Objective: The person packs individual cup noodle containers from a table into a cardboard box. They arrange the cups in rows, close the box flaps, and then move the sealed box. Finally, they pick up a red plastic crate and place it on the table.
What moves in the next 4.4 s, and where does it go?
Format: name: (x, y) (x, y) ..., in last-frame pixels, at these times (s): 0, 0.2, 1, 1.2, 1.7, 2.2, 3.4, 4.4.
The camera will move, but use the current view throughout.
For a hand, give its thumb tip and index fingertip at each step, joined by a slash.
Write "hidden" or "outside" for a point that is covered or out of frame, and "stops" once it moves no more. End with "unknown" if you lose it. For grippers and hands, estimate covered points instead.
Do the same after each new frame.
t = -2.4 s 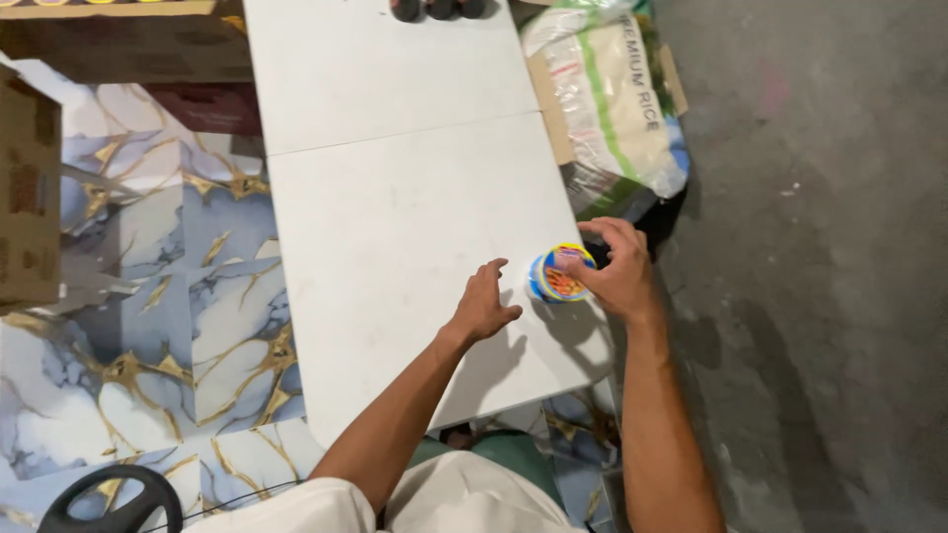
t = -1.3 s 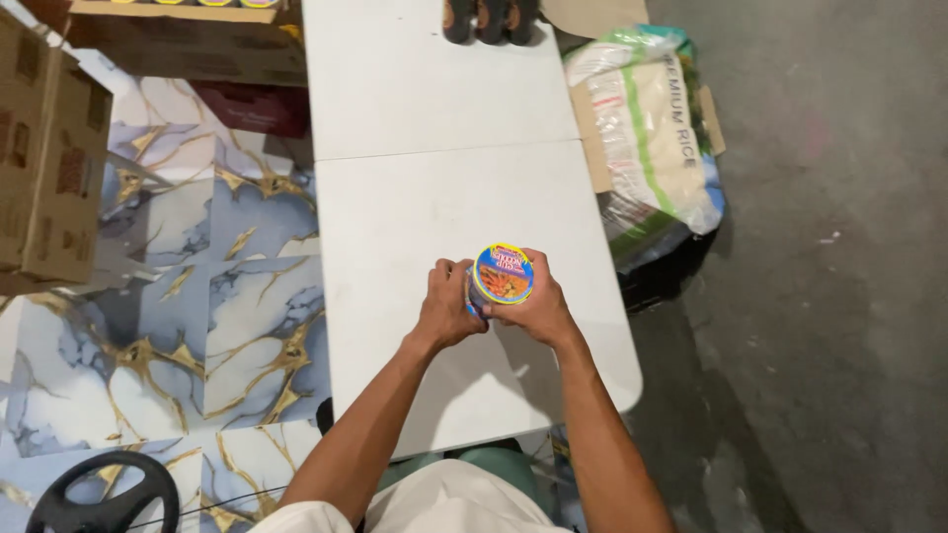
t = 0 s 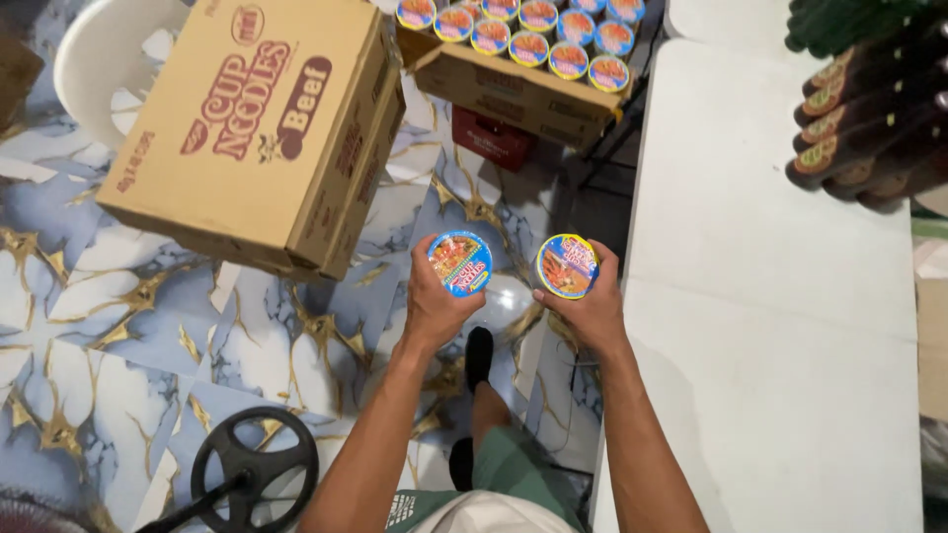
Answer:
yellow-rimmed noodle cup: (567, 266) (551, 195) outside outside outside outside outside outside
blue-rimmed noodle cup: (459, 264) (454, 185) outside outside outside outside outside outside
left hand: (479, 286)/(433, 231) (475, 212)/(428, 155) outside outside outside outside outside outside
right hand: (536, 291)/(591, 241) (524, 223)/(575, 174) (476, 10)/outside outside outside outside outside outside

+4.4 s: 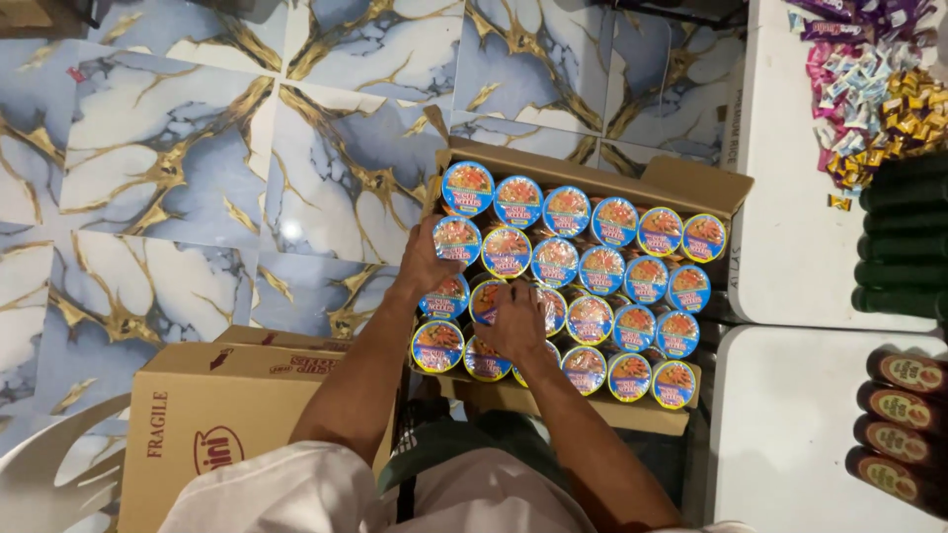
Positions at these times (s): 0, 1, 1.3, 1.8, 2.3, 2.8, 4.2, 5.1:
blue-rimmed noodle cup: (456, 241) (456, 237) (454, 238) (422, 243) stops
left hand: (462, 266)/(443, 214) (469, 265)/(441, 211) (469, 234)/(440, 203) (462, 142)/(439, 125) (452, 103)/(436, 94) (451, 98)/(433, 80) (432, 143)/(437, 155) (415, 220)/(417, 207)
right hand: (478, 326)/(499, 289) (479, 316)/(510, 284) (531, 282)/(554, 274) (643, 213)/(661, 211) (701, 155)/(729, 151) (697, 146)/(711, 152) (700, 181)/(719, 179) (690, 11)/outside

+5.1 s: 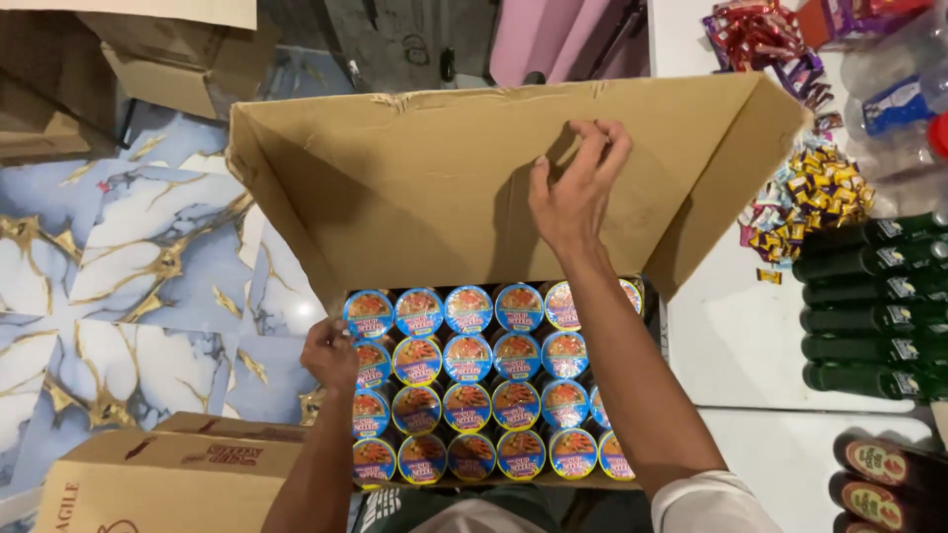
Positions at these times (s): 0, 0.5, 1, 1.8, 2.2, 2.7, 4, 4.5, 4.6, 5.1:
Creamy Seafood Cup Noodles cardboard box: (489, 363) (489, 363) (489, 363) (489, 363) (505, 365) (507, 358) (504, 341) (505, 341) (505, 349) (507, 353)
left hand: (336, 334)/(338, 321) (340, 345)/(325, 337) (474, 509)/(479, 493) outside/(455, 525) (457, 532)/(460, 516) outside/(452, 530) (377, 429)/(325, 424) (352, 344)/(340, 343) (350, 337)/(334, 327) (347, 323)/(351, 325)
right hand: (543, 161)/(577, 126) (559, 217)/(593, 195) (566, 442)/(581, 432) (603, 474)/(607, 483) (589, 523)/(584, 512) outside/(533, 505) (619, 455)/(670, 463) (615, 464)/(645, 467) (615, 461)/(637, 462) (608, 450)/(645, 457)

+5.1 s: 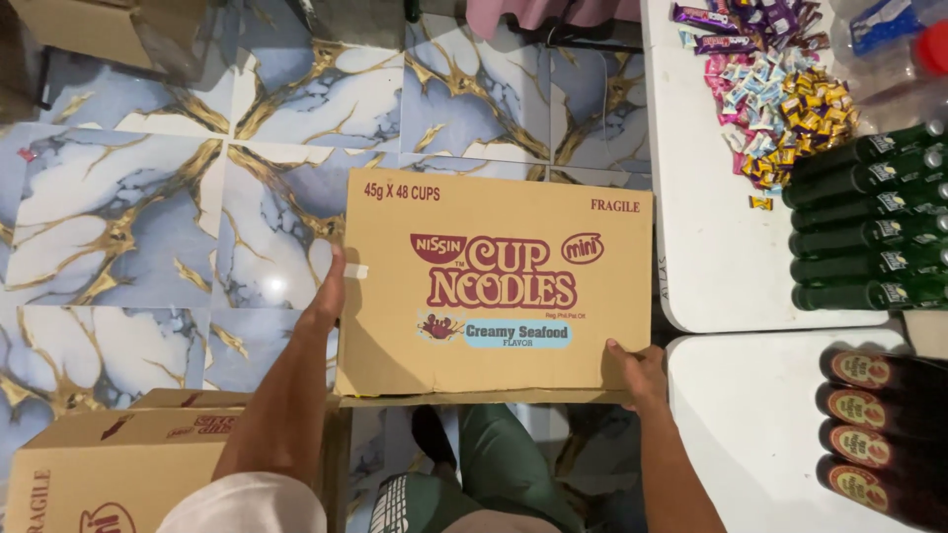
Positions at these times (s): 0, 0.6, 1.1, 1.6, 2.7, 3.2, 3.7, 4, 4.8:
Creamy Seafood Cup Noodles cardboard box: (495, 284) (493, 289) (503, 289) (505, 277) (484, 267) (363, 379) outside outside outside
left hand: (335, 250)/(337, 259) (352, 276)/(349, 276) (358, 334)/(354, 339) (352, 312)/(363, 311) (341, 329)/(318, 365) (213, 495)/(216, 520) outside outside outside
right hand: (609, 341)/(642, 346) (608, 345)/(633, 349) (611, 329)/(630, 336) (629, 325)/(644, 334) (619, 279)/(638, 316) (553, 296)/(585, 317) (400, 371)/(450, 358) (287, 400)/(341, 365) (116, 456)/(184, 406)

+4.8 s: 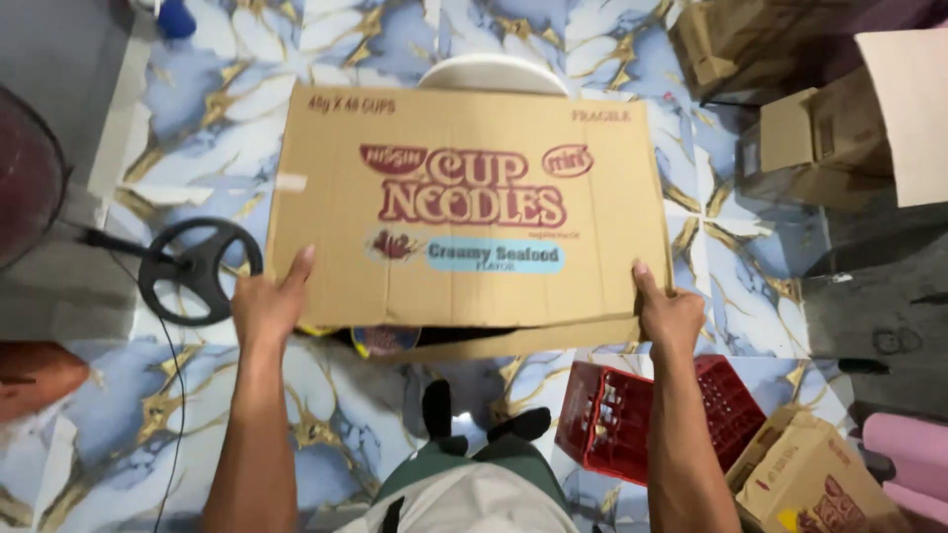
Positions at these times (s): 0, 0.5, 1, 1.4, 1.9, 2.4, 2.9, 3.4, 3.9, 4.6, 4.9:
Creamy Seafood Cup Noodles cardboard box: (471, 216) (473, 218) (473, 219) (466, 213) (449, 211) (448, 210) (455, 186) (369, 148) stops
left hand: (311, 253)/(288, 273) (334, 270)/(255, 252) (471, 323)/(472, 271) (464, 323)/(484, 280) (457, 319)/(459, 292) (442, 332)/(448, 281) (439, 289)/(445, 256) (593, 381)/(610, 345) (771, 531)/(768, 530) (913, 487)/(891, 473) (890, 444)/(876, 435)
right hand: (634, 268)/(644, 299) (641, 276)/(682, 285) (500, 340)/(521, 317) (484, 353)/(493, 330) (484, 323)/(519, 286) (548, 332)/(585, 267) (560, 337)/(597, 296) (643, 466)/(658, 457) outside outside outside

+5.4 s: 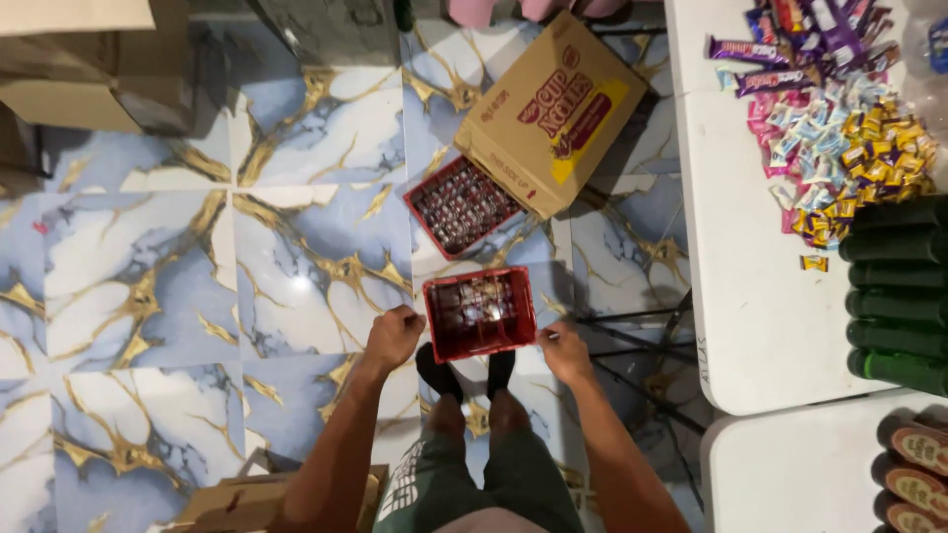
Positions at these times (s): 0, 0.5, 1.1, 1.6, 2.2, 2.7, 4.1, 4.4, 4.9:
red plastic crate with dividers: (478, 312) (478, 312) (471, 296) (479, 301) (531, 340) (735, 454) outside outside outside
left hand: (421, 319)/(416, 322) (431, 312)/(421, 315) (433, 299)/(410, 293) (428, 295)/(421, 298) (467, 318)/(463, 321) (707, 429)/(712, 419) outside outside outside
right hand: (538, 334)/(544, 336) (508, 314)/(518, 306) (519, 294)/(539, 280) (542, 283)/(550, 285) (655, 368)/(651, 375) outside outside outside outside

